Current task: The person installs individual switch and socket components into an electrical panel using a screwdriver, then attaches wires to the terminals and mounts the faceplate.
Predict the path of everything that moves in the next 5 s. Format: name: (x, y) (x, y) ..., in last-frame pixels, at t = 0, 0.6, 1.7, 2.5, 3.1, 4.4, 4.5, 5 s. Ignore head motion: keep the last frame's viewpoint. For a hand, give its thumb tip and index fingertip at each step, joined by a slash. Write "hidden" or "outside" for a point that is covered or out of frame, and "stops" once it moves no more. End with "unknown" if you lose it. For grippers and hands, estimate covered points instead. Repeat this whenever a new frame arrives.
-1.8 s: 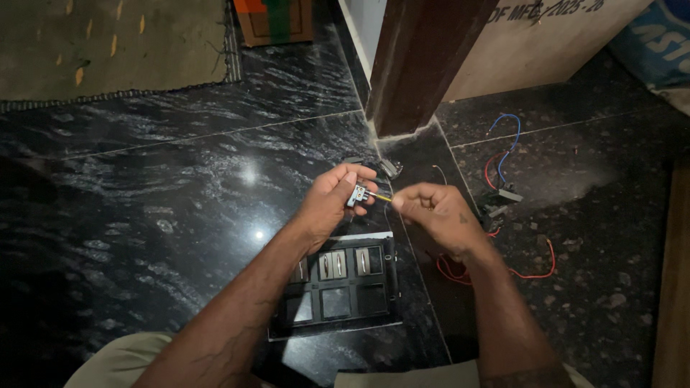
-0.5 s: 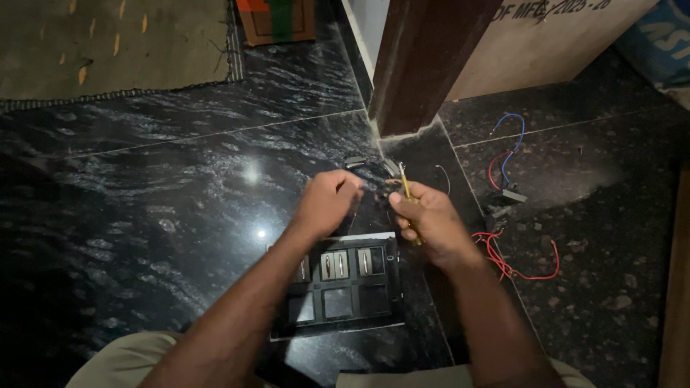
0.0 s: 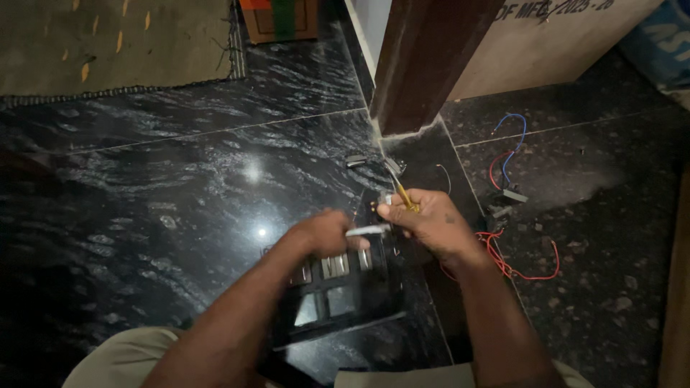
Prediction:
yellow screwdriver: (404, 195) (394, 195) (406, 198) (396, 227) (421, 191) (412, 198) (412, 198) (419, 200)
black switch panel: (337, 287) (333, 244) (333, 243) (337, 268) (339, 270) (345, 269) stops
grey switch module: (383, 203) (373, 201) (366, 203) (368, 232) (383, 243) stops
grey switch module: (394, 166) (394, 166) (394, 166) (394, 166) (394, 166) (383, 190) (385, 189) (387, 186)
left hand: (368, 246)/(350, 247) (353, 184)/(348, 193) (348, 184)/(343, 196) (366, 214)/(354, 228) (359, 227)/(354, 223) (372, 181)/(391, 175) (374, 182)/(391, 171) (382, 202)/(385, 169)
right hand: (382, 211)/(381, 212) (365, 210)/(383, 198) (374, 214)/(397, 194) (371, 241)/(390, 244) (404, 195)/(416, 198) (399, 185)/(383, 188) (402, 180)/(390, 192) (408, 178)/(399, 191)

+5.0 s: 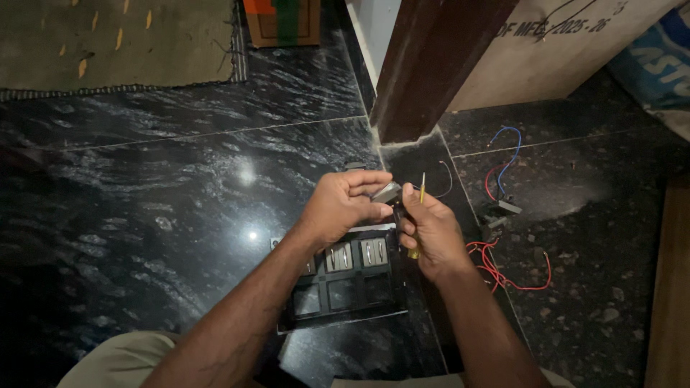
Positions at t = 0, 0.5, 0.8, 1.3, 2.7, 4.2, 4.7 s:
yellow screwdriver: (418, 209) (416, 204) (414, 206) (416, 205) (417, 205) (406, 206) (402, 206)
grey switch module: (387, 194) (381, 193) (378, 197) (380, 199) (363, 201) stops
left hand: (383, 211)/(386, 178) (382, 192)/(384, 177) (375, 178)/(383, 177) (376, 178)/(382, 183) (364, 179)/(370, 183) stops
right hand: (408, 187)/(399, 200) (400, 191)/(388, 188) (400, 188)/(387, 194) (401, 186)/(388, 192) (410, 215)/(413, 201) (414, 211)/(414, 208) (412, 204)/(411, 224)

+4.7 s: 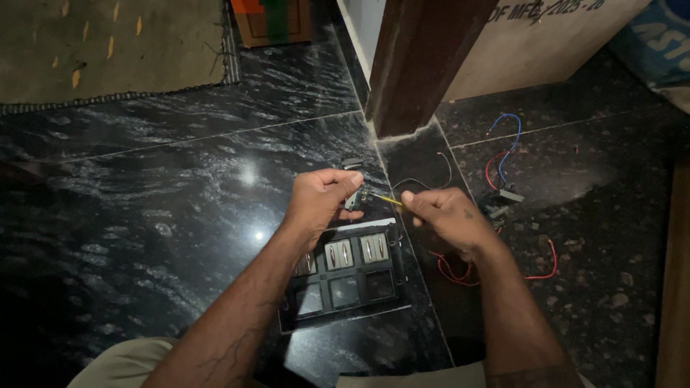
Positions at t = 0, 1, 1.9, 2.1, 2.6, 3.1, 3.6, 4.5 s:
right hand: (406, 200)/(406, 221) (399, 208)/(405, 202) (400, 211)/(405, 200) (393, 210)/(398, 199) (396, 208)/(395, 208) (404, 202)/(410, 220) (395, 215)/(400, 208) (394, 215)/(400, 212)

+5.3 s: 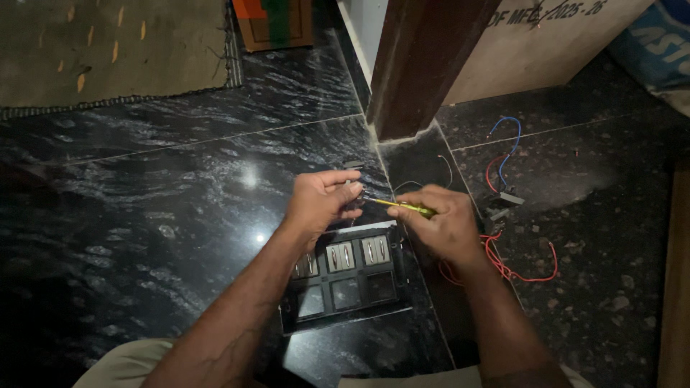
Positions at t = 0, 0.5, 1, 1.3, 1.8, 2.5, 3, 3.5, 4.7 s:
yellow screwdriver: (402, 206) (388, 212) (388, 207) (401, 208) (399, 211) (384, 221) (386, 222) (400, 229) (457, 206)
black switch panel: (343, 277) (343, 277) (343, 277) (343, 277) (347, 267) (338, 231) (336, 227) (342, 232) (324, 263)
grey switch module: (355, 194) (357, 205) (368, 201) (370, 192) (361, 214) (338, 231) (337, 230) (345, 237) (337, 293)
left hand: (357, 188)/(358, 176) (363, 193)/(364, 185) (365, 192)/(351, 201) (344, 159)/(344, 183) (362, 244)/(343, 236) (338, 176)/(327, 193) (335, 173)/(328, 193) (338, 182)/(331, 201) (347, 222)/(322, 231)
right hand: (393, 212)/(399, 198) (394, 218)/(394, 225) (355, 231)/(371, 202) (379, 198)/(374, 213) (376, 227)/(376, 225) (367, 240)/(370, 222) (359, 238)/(375, 220) (365, 244)/(368, 243) (428, 194)/(429, 214)

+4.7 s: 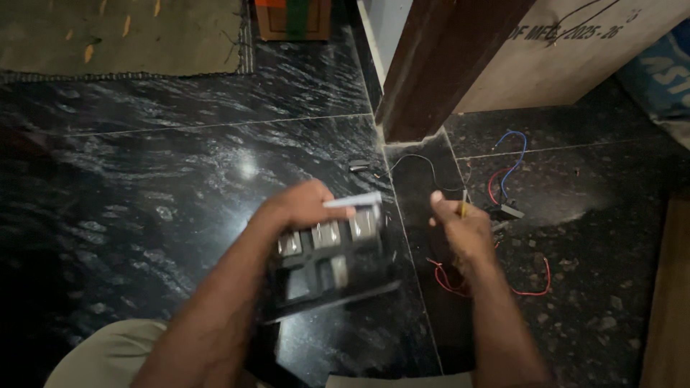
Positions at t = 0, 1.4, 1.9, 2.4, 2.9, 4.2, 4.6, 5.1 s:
yellow screwdriver: (463, 210) (405, 208) (387, 210) (408, 208) (412, 207) (408, 217) (407, 214) (403, 214)
black switch panel: (328, 254) (358, 268) stops
grey switch module: (359, 165) (363, 192) (356, 198) (365, 195) (372, 195) (376, 204) stops
left hand: (352, 216)/(326, 223) (374, 193)/(378, 185) (357, 172)/(364, 194) (362, 171)/(374, 186) (369, 170)/(379, 188) (379, 182)/(385, 201) stops
right hand: (435, 195)/(434, 215) (381, 208)/(390, 187) (401, 214)/(399, 210) (426, 210)/(424, 207) (426, 205)/(425, 208) (418, 211)/(419, 234) (411, 221)/(415, 217) (413, 212)/(409, 234)

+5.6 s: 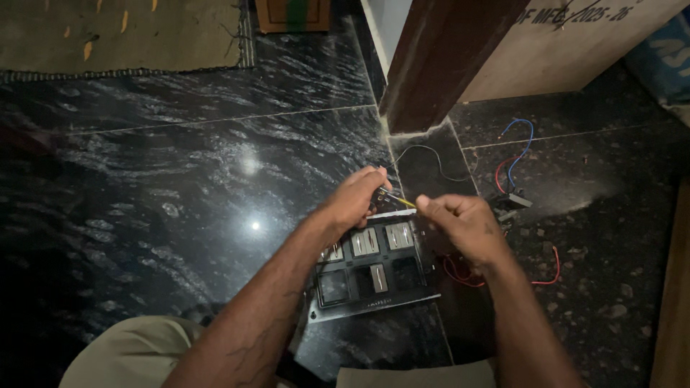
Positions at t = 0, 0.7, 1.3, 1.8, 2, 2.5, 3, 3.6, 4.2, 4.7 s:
yellow screwdriver: (410, 204) (420, 206) (419, 206) (410, 209) (400, 203) (393, 201) (404, 207) stops
grey switch module: (379, 195) (377, 194) (373, 194) (372, 194) (370, 193) (365, 194) (366, 199) stops
left hand: (381, 170)/(389, 191) (380, 169)/(386, 189) (371, 165)/(378, 184) (371, 167)/(377, 184) (368, 166)/(375, 184) (361, 170)/(368, 186) (364, 175)/(371, 189) stops
right hand: (419, 201)/(426, 224) (419, 213)/(417, 206) (414, 214)/(415, 201) (408, 218)/(410, 212) (411, 205)/(413, 211) (402, 203)/(397, 205) (401, 215)/(408, 209) (404, 211)/(410, 211) (406, 212)/(407, 207) (406, 204)/(408, 218)

